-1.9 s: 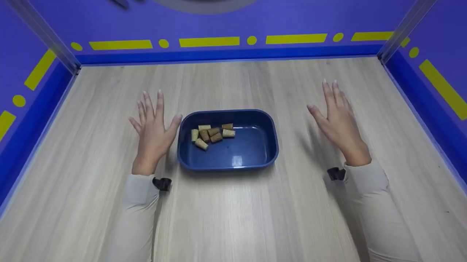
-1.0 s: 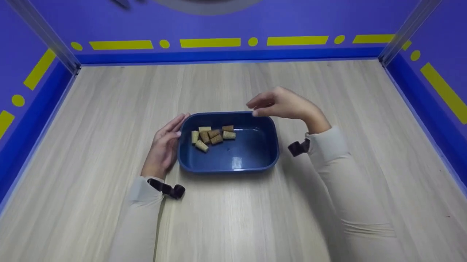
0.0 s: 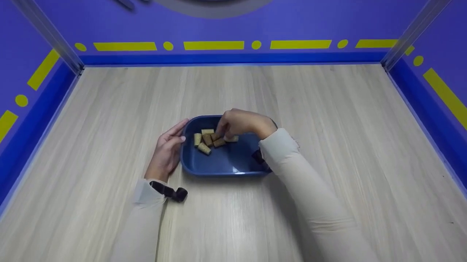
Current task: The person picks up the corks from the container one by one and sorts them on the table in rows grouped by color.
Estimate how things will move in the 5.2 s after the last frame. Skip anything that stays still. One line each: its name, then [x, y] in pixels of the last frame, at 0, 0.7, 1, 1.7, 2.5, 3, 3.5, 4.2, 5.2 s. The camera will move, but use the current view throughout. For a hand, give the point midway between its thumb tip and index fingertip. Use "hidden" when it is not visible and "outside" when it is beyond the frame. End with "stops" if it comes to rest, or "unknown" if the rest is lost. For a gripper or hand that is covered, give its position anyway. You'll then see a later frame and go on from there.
light tan cork: [232, 138] [232, 139] [234, 139] [236, 144] [237, 133] [250, 123] [271, 113] [286, 120] [289, 124]
right hand: [225, 140] [227, 141] [231, 141] [235, 147] [239, 136] [253, 125] [274, 115] [289, 121] [292, 126]

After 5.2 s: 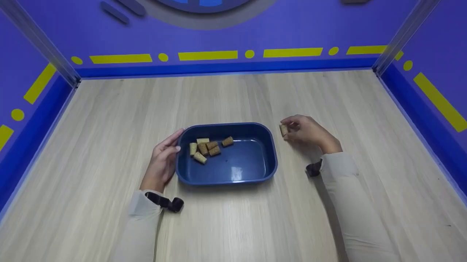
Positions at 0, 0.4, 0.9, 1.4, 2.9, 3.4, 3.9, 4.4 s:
right hand: [286, 133] [287, 131] [281, 119] [253, 122] [202, 158] [203, 162] [205, 162] [206, 159]

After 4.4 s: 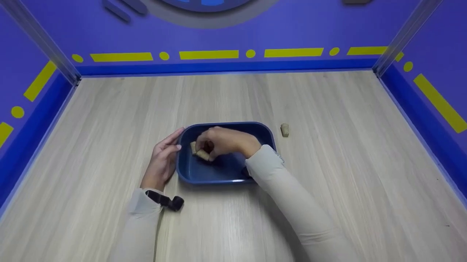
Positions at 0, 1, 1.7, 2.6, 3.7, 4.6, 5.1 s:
light tan cork: [204, 155] [225, 136] [251, 127] [274, 123] [294, 128] stops
right hand: [207, 158] [229, 140] [254, 130] [278, 126] [297, 130] stops

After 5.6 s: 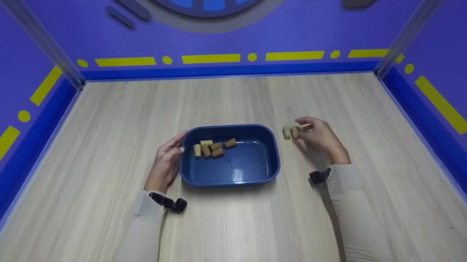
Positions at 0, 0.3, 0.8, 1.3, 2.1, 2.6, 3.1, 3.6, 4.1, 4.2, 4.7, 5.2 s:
right hand: [299, 131] [298, 126] [287, 120] [268, 118] [228, 131] [208, 143] [202, 152] [201, 158] stops

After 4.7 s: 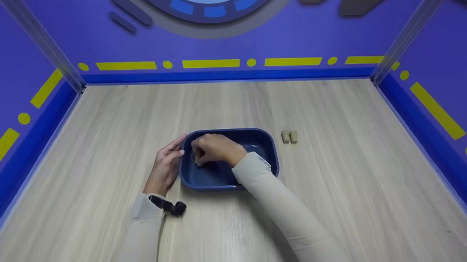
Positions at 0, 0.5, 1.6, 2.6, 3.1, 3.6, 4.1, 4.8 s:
light tan cork: [197, 156] [198, 157] [211, 152] [236, 136] [251, 131] [267, 129] [281, 129] [300, 133]
right hand: [201, 164] [202, 164] [213, 155] [239, 140] [254, 134] [270, 131] [286, 132] [304, 135]

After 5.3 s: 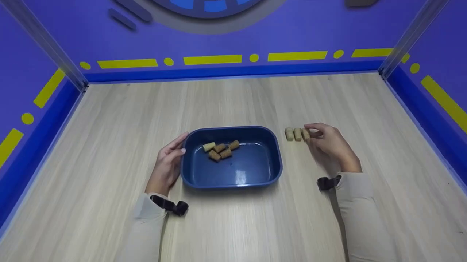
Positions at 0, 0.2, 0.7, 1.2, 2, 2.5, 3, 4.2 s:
right hand: [310, 136] [309, 136] [307, 135] [307, 135] [306, 127] [294, 119] [267, 119] [217, 143]

